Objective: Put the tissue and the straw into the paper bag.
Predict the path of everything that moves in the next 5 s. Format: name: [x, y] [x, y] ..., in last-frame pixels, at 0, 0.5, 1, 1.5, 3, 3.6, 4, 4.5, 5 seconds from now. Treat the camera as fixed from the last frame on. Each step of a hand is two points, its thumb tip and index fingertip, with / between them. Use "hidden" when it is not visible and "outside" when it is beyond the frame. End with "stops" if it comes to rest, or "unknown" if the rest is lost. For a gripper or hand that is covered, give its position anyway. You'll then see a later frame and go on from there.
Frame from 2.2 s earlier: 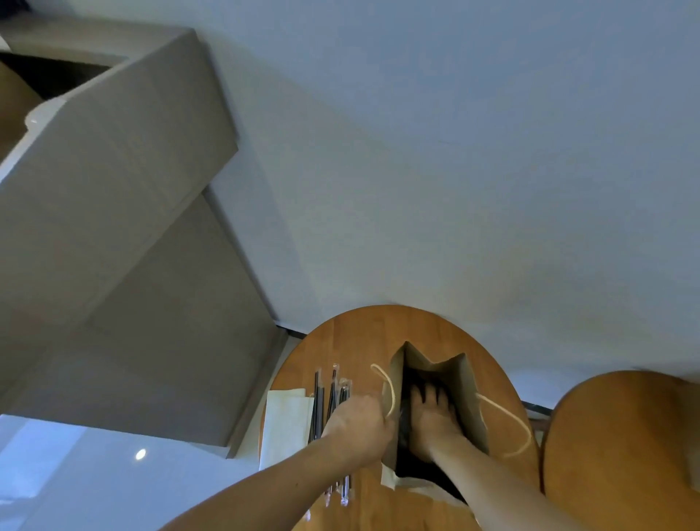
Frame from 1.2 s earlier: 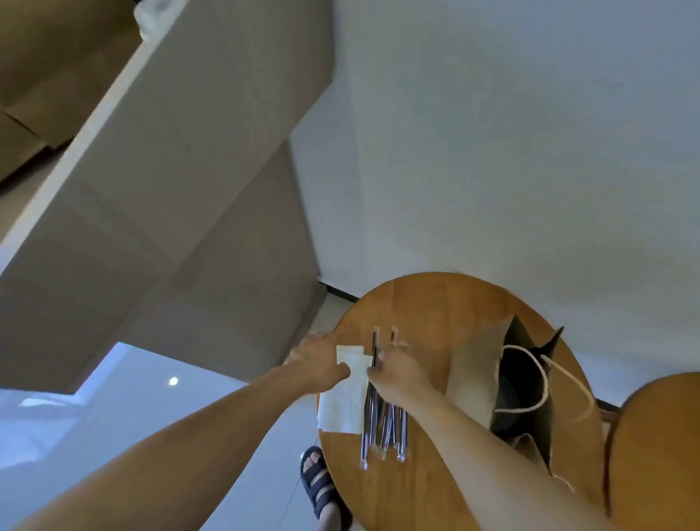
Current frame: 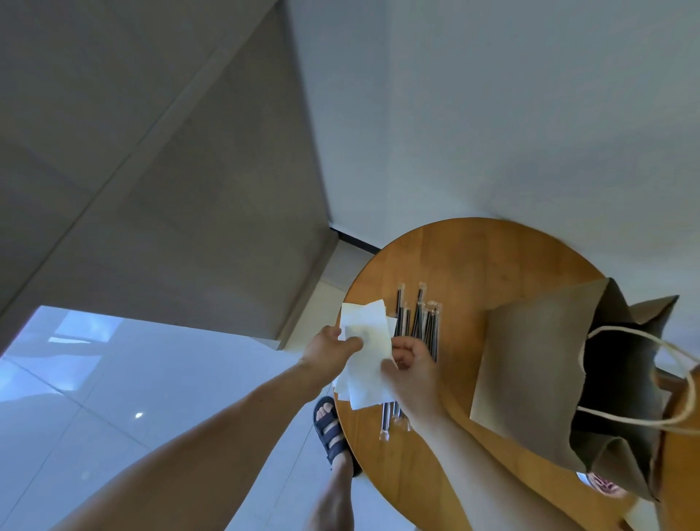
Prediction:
brown paper bag: [569, 378] [569, 378] [569, 378] [569, 378] [569, 378] [565, 398] [587, 412] [589, 381] [577, 384]
white tissue: [367, 354] [381, 340] [387, 342] [391, 341] outside outside [647, 355] [560, 347] [565, 351]
wrapped black straw: hidden [432, 367] [429, 366] [416, 366] outside outside [643, 357] [559, 387] [566, 393]
left hand: [358, 337]/[347, 333] [379, 327]/[375, 327] [384, 326]/[381, 325] [388, 325]/[386, 324] outside [606, 413]/[576, 403] [562, 371]/[551, 401] [558, 383]/[559, 409] [555, 384]/[558, 410]
right hand: [380, 361]/[389, 343] [431, 367]/[438, 362] [425, 368]/[428, 367] [415, 365]/[430, 360] outside outside [662, 360]/[644, 351] [570, 367]/[560, 373] [578, 360]/[567, 346]

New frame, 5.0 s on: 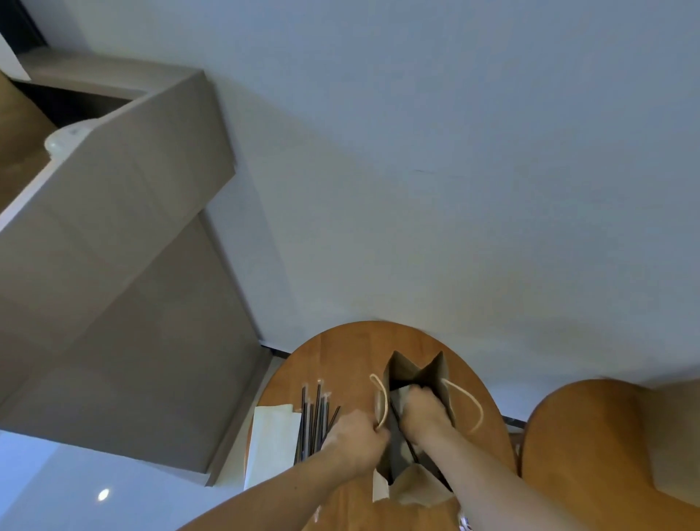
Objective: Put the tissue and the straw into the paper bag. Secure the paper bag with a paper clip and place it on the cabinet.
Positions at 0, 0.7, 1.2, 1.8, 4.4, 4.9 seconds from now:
brown paper bag: [413, 432] [409, 435] [413, 448] [419, 441] [425, 428] [425, 429]
left hand: [382, 429]/[379, 446] [431, 465]/[418, 429] [413, 427]/[416, 435] [412, 403]/[415, 414] [415, 391]/[416, 391] [416, 392]/[417, 392]
right hand: [409, 413]/[406, 405] [437, 392]/[435, 412] [434, 407]/[421, 409] [447, 399]/[448, 397] [470, 519]/[473, 530] [477, 505]/[479, 508]

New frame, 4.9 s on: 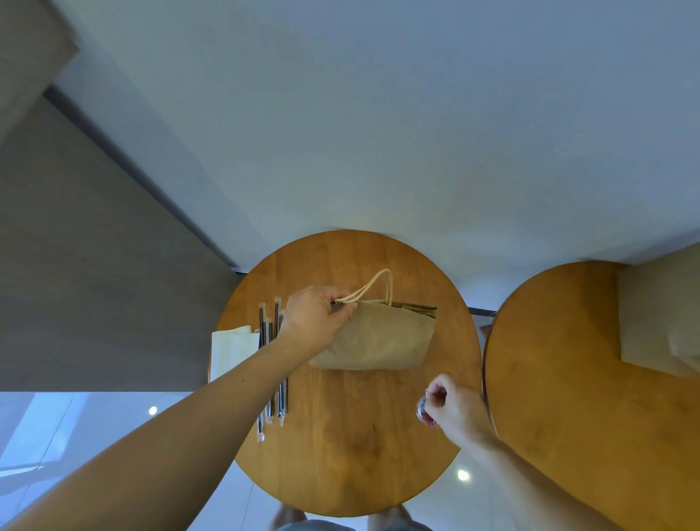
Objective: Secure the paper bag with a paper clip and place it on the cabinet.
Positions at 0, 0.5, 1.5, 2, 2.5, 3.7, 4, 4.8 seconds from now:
brown paper bag: [374, 335] [375, 336] [359, 339] [363, 341] [364, 340] [366, 335] [360, 331] outside
red paper clip: hidden [434, 402] [355, 304] hidden hidden [362, 310] [353, 301] hidden
left hand: [352, 300]/[356, 300] [351, 301]/[355, 300] [351, 300]/[354, 305] [351, 300]/[368, 294] [354, 300]/[361, 306] [319, 332]/[322, 315] [305, 318]/[309, 319] outside
right hand: [430, 398]/[430, 400] [437, 410]/[432, 410] [361, 308]/[358, 306] [361, 296]/[357, 291] [359, 300]/[369, 297] [415, 332]/[419, 325] [411, 305]/[415, 312] outside

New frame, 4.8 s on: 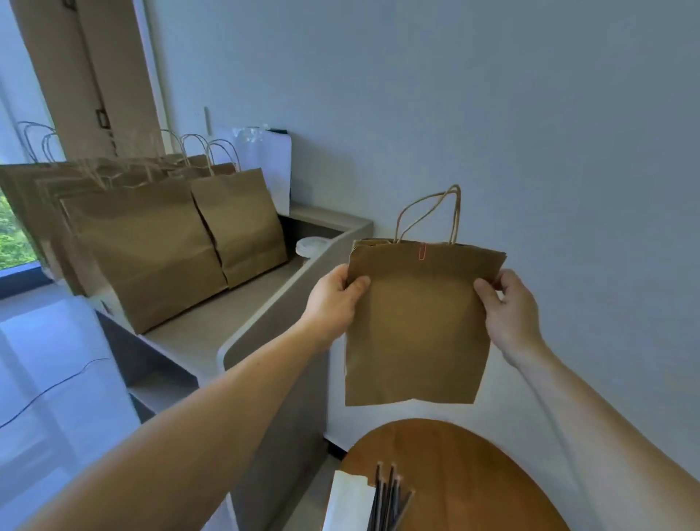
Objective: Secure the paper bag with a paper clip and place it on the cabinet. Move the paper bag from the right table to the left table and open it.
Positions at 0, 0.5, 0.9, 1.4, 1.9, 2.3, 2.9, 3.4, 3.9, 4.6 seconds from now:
brown paper bag: [419, 323] [306, 186] [234, 217] [248, 250] [276, 243] [275, 240] [323, 229] stops
red paper clip: [422, 253] [274, 73] [212, 136] [231, 187] [267, 184] [265, 183] [260, 188] hidden hidden hidden
left hand: [365, 275]/[371, 273] [216, 119]/[223, 123] [169, 173]/[175, 183] [205, 221]/[205, 235] [244, 215]/[245, 226] [244, 219]/[219, 211] [340, 288]/[326, 273] [518, 362]/[495, 338] outside outside
right hand: [480, 276]/[478, 283] [353, 115]/[354, 118] [267, 162]/[271, 170] [268, 198]/[266, 202] [301, 197]/[298, 201] [295, 194]/[307, 189] [357, 277]/[369, 263] [537, 362]/[540, 350] outside outside

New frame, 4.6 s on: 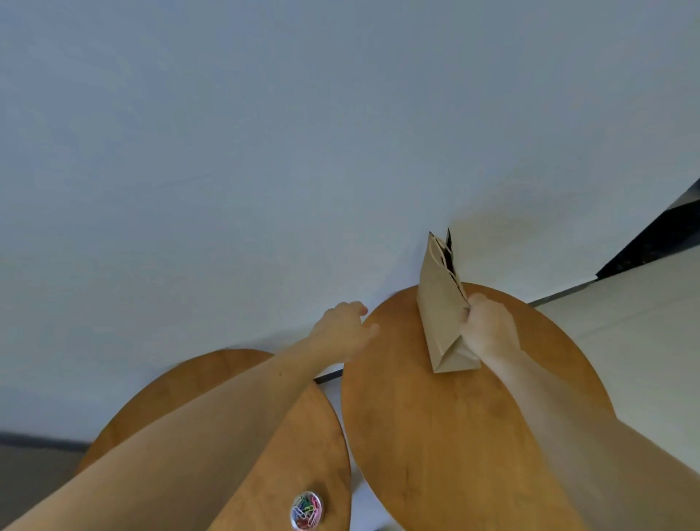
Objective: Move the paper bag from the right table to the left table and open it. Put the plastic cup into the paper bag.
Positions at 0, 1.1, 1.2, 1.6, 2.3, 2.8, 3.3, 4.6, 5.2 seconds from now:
brown paper bag: [446, 304] outside outside [108, 509] [125, 492] [136, 510] [129, 520] stops
left hand: [377, 324]/[368, 312] outside/[91, 514] outside/[93, 519] [109, 518]/[102, 484] [102, 506]/outside [110, 525]/outside outside outside unknown
right hand: [473, 310]/[474, 317] outside outside [115, 516]/[124, 517] [143, 479]/[157, 478] [146, 509]/[178, 487] [60, 446]/[76, 393] outside unknown

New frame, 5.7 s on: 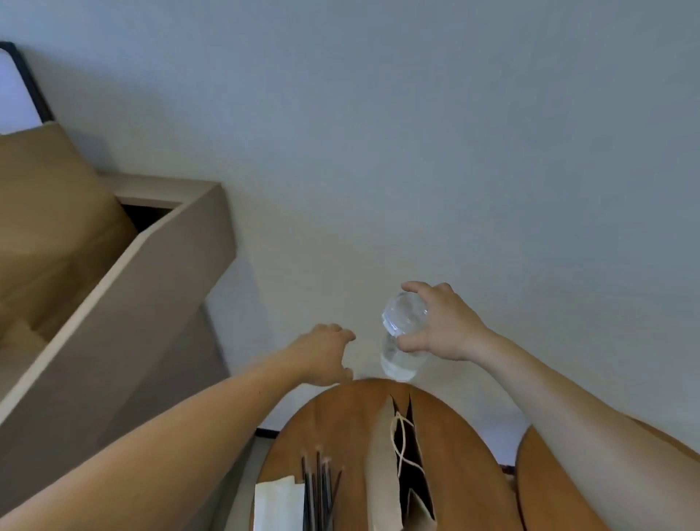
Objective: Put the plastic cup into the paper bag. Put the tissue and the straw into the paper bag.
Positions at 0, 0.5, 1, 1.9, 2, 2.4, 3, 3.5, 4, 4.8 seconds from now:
brown paper bag: [400, 471] [400, 471] [408, 485] [411, 468] [409, 469] [415, 467] [414, 469] [409, 473] stops
clear lidded plastic cup: [405, 334] [410, 376] [429, 399] [404, 469] [398, 470] [398, 485] [411, 485] [411, 485] [411, 485] hidden
white tissue: [279, 507] [279, 507] [279, 507] [279, 507] [279, 507] [279, 507] [279, 507] [279, 507] [279, 507] [279, 530]
left hand: [353, 371]/[351, 329] [408, 482]/[381, 459] [373, 457]/[375, 472] [374, 463]/[372, 459] [372, 464]/[370, 458] [379, 462]/[374, 462] [388, 460]/[386, 466] [413, 475]/[410, 467] [309, 480]/[298, 457] [260, 526]/[255, 512]
right hand: [397, 342]/[400, 282] [398, 386]/[411, 336] [426, 424]/[422, 362] [406, 497]/[396, 436] [400, 498]/[391, 440] [399, 496]/[389, 453] [399, 448]/[398, 422] [436, 420]/[441, 419] [330, 408]/[327, 417] [295, 518]/[301, 529]

